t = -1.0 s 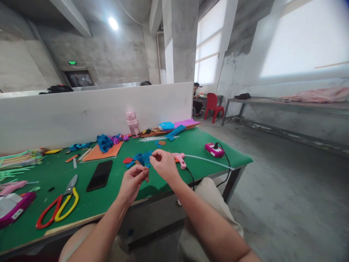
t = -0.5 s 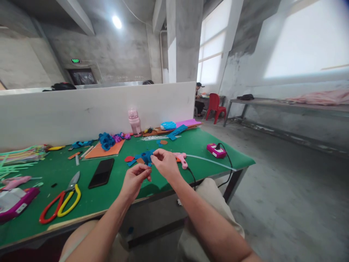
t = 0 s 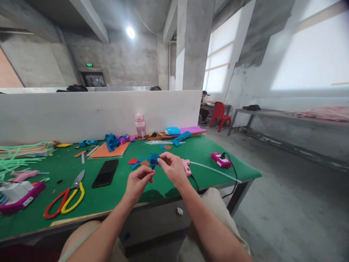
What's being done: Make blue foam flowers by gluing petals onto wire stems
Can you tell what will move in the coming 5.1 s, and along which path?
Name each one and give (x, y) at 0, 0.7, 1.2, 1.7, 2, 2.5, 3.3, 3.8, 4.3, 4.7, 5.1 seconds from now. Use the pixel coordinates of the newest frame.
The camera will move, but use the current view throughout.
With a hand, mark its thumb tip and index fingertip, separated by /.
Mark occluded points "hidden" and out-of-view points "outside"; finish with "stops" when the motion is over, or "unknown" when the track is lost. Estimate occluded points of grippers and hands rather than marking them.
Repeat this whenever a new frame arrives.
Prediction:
right hand: (158, 159)/(158, 162) (157, 160)/(157, 163) (157, 161)/(158, 163) (158, 161)/(158, 163) (157, 161)/(157, 163) (157, 162)/(155, 162) (154, 166)/(152, 164) (154, 165)/(152, 165) (155, 164)/(152, 166) (156, 165)/(153, 166) (152, 169)/(151, 165)

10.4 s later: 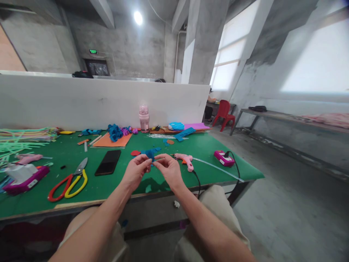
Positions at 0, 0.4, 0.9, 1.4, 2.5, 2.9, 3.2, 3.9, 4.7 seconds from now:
blue foam flower on wire stem: (151, 155) (149, 154) (151, 154) (144, 149) stops
pink hot glue gun: (185, 159) (185, 159) (185, 159) (187, 159) (171, 146) (166, 151) (164, 153) (163, 154) (162, 154)
right hand: (154, 163)/(154, 160) (153, 164)/(155, 157) (154, 164)/(157, 159) (189, 157)/(193, 164) (174, 152)/(170, 150) (169, 160)/(165, 153) (167, 161)/(164, 157) (165, 163)/(164, 155) (165, 164)/(164, 158)

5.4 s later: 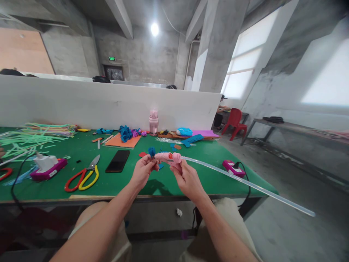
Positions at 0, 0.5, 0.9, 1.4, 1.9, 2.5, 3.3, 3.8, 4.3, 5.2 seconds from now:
blue foam flower on wire stem: (152, 152) (152, 152) (152, 152) (152, 152) (151, 153) (152, 153) (155, 156) (161, 159) stops
pink hot glue gun: (171, 158) (171, 158) (171, 158) (171, 158) (177, 156) (189, 158) (198, 168) stops
left hand: (157, 160)/(157, 159) (157, 160)/(157, 159) (157, 160)/(158, 159) (157, 160)/(157, 159) (158, 160)/(158, 159) (158, 160)/(158, 160) (162, 163)/(161, 164) (167, 168)/(165, 168) (167, 168)/(164, 169) (164, 165)/(163, 167)
right hand: (173, 168)/(172, 161) (173, 168)/(173, 163) (173, 168)/(172, 162) (173, 168)/(172, 165) (179, 164)/(176, 158) (190, 159)/(186, 164) (174, 163)/(175, 161) (159, 165)/(163, 162) (163, 165)/(164, 164) (172, 162)/(165, 163)

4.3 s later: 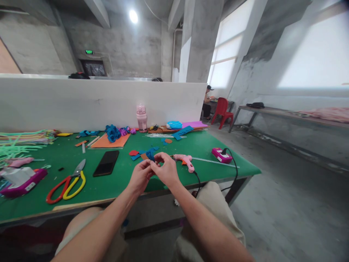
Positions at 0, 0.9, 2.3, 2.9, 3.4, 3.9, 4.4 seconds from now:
blue foam flower on wire stem: (150, 155) (148, 155) (147, 156) (151, 157) (157, 158) (155, 155) (157, 158)
left hand: (156, 164)/(154, 165) (154, 162)/(153, 164) (150, 162)/(151, 160) (149, 163)/(150, 160) (157, 166)/(156, 168) (157, 165)/(155, 167) (152, 164)/(152, 164)
right hand: (152, 162)/(154, 161) (161, 157)/(154, 159) (158, 162)/(156, 158) (164, 155)/(164, 159) (153, 165)/(154, 162) (157, 163)/(157, 158) (163, 155)/(158, 155)

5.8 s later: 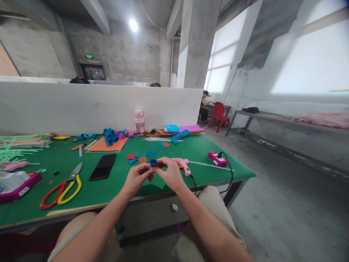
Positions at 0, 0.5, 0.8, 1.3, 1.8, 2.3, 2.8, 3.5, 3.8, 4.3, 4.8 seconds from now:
right hand: (153, 167)/(153, 165) (154, 167)/(153, 166) (151, 173)/(152, 164) (157, 161)/(157, 163) (158, 161)/(157, 166) (157, 164)/(156, 167) (156, 163)/(156, 163) (158, 163)/(161, 165) (158, 162)/(161, 164) (159, 159)/(160, 165) (158, 162)/(161, 166)

